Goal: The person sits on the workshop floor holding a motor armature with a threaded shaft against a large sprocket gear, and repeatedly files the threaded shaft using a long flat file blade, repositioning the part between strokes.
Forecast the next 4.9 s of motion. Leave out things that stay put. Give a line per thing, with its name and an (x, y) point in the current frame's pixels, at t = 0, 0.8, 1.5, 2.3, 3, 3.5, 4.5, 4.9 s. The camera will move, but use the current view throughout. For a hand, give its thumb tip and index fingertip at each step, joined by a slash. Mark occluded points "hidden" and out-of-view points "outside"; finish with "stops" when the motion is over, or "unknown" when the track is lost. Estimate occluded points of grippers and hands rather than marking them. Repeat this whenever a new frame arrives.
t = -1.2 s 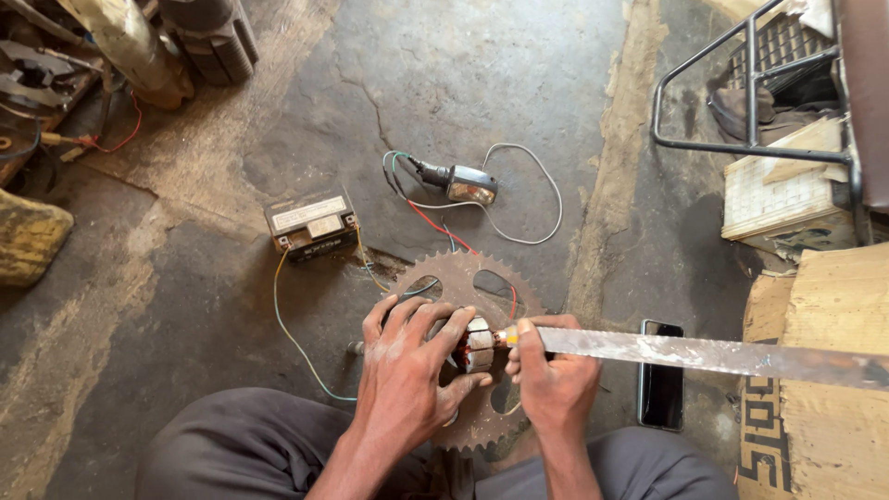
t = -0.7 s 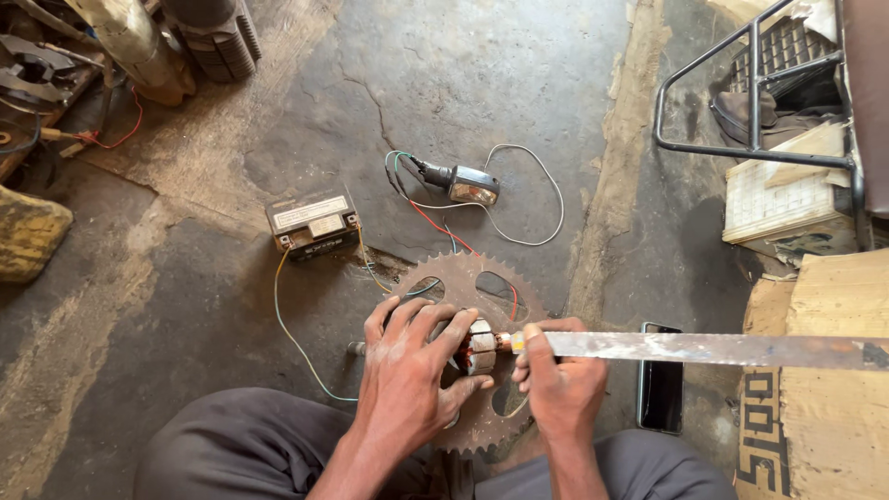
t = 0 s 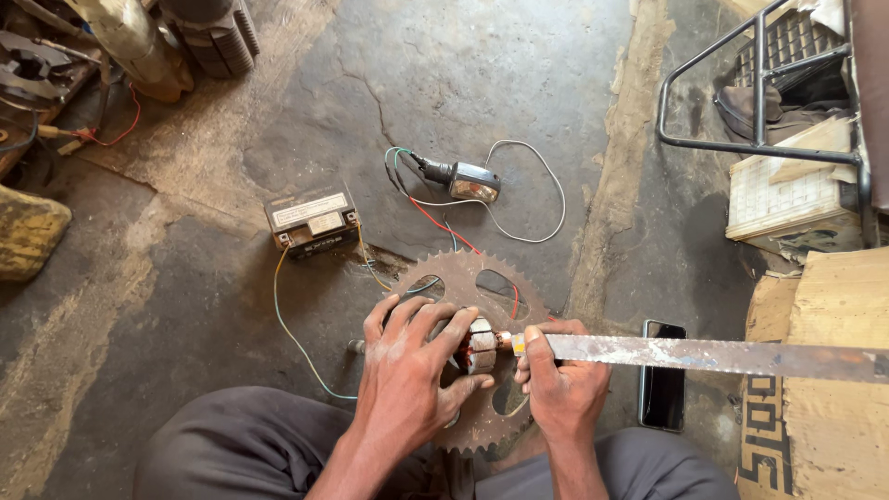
long flat metal saw blade: (702, 354) (703, 356) (706, 349) (701, 374) (699, 362) (694, 389) (674, 415) (678, 420)
right hand: (533, 331)/(534, 336) (532, 329)/(532, 335) (530, 330)/(532, 335) (535, 342)/(540, 326) (535, 345)/(540, 339) stops

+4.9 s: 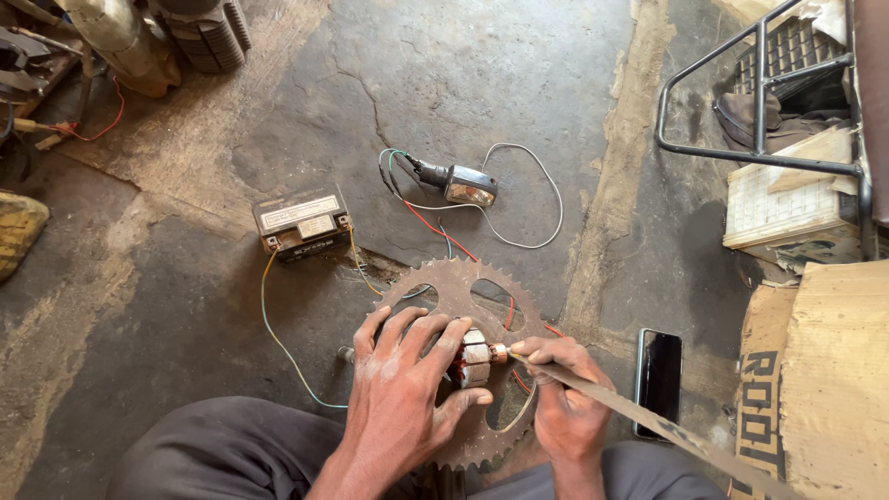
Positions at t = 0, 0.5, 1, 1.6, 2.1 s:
long flat metal saw blade: (674, 433) (675, 427) (695, 377) (696, 343) (693, 355)
right hand: (529, 361)/(534, 358) (528, 361)/(532, 358) (536, 363)/(548, 348) (530, 351)/(536, 349) (527, 357)/(544, 337)

